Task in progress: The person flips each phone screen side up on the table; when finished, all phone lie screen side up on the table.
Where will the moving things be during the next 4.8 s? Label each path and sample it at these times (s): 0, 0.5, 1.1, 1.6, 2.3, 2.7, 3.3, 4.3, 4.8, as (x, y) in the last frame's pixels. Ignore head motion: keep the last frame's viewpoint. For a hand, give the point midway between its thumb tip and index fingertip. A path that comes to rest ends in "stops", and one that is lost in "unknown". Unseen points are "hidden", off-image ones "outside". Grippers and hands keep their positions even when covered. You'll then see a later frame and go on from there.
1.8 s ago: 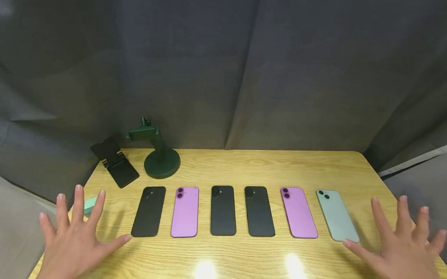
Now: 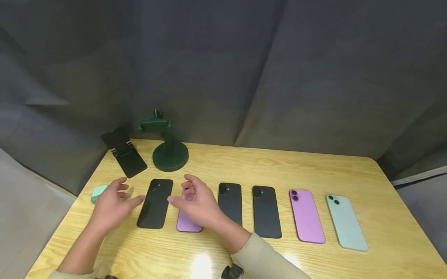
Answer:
black phone: (155, 204) (155, 204) (155, 203) (155, 202) (151, 199) (153, 197) (150, 196) (152, 198) (152, 203)
left hand: (143, 186) (148, 189) (154, 195) (156, 195) (153, 186) (155, 185) (159, 183) (148, 191) (149, 196)
right hand: (185, 184) (170, 189) (176, 192) (172, 190) (168, 191) (160, 191) (156, 188) (170, 195) (167, 200)

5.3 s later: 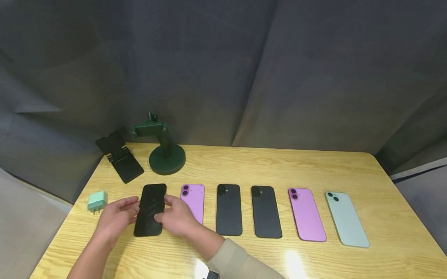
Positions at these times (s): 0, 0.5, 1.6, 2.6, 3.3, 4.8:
pink phone: (193, 207) (193, 207) (193, 207) (190, 208) (190, 204) (184, 202)
left hand: (146, 201) (153, 199) (187, 196) (187, 203) (188, 197) (190, 193)
right hand: (167, 204) (174, 203) (209, 195) (210, 201) (204, 197) (200, 193)

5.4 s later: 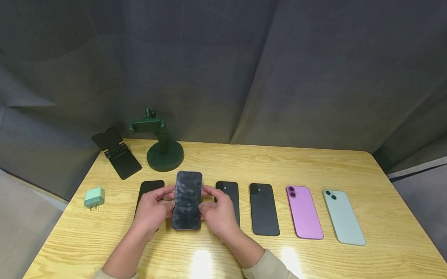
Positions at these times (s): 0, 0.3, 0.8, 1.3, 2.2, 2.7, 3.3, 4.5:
left hand: (183, 192) (184, 197) (184, 197) (183, 197) (199, 193) (217, 194) (226, 196) (224, 195)
right hand: (208, 193) (208, 197) (206, 200) (205, 201) (223, 198) (241, 196) (244, 199) (239, 198)

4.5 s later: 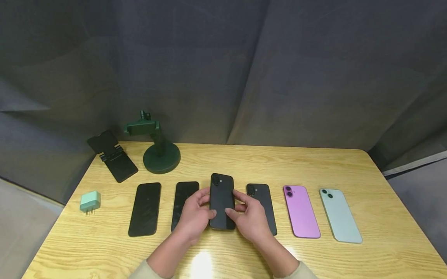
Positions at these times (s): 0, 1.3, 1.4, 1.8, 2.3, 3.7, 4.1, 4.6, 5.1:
left hand: (221, 196) (226, 193) (225, 192) (216, 191) (218, 197) (222, 197) (243, 197) (263, 204) (259, 202)
right hand: (236, 198) (230, 189) (231, 189) (238, 194) (241, 198) (249, 200) (270, 198) (278, 202) (280, 205)

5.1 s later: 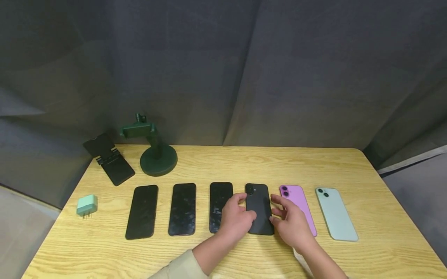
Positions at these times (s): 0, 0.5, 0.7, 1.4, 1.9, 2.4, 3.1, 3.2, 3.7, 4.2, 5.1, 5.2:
black phone: (259, 208) (260, 207) (260, 205) (261, 203) (267, 201) (260, 201) stops
left hand: (256, 202) (251, 204) (252, 201) (263, 198) (264, 198) (264, 198) (255, 198) (255, 199) (255, 200) (258, 201) (292, 199) (296, 200)
right hand: (276, 205) (277, 205) (275, 205) (266, 200) (272, 196) (274, 194) (279, 199) (278, 200) (279, 202) (280, 205) (311, 199) (312, 199)

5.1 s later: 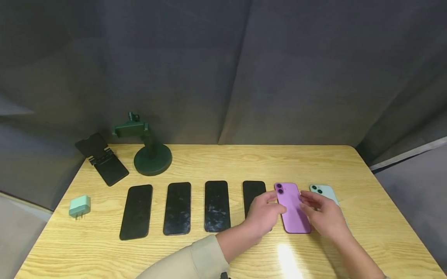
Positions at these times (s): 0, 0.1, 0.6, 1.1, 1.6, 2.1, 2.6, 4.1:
pink phone: (293, 208) (293, 208) (293, 208) (299, 205) (303, 199) (312, 197) (319, 196) (308, 203)
left hand: (286, 197) (290, 197) (290, 200) (292, 205) (292, 200) (301, 195) (304, 194) (297, 202)
right hand: (305, 196) (306, 196) (307, 200) (302, 202) (302, 200) (303, 196) (310, 196) (312, 205)

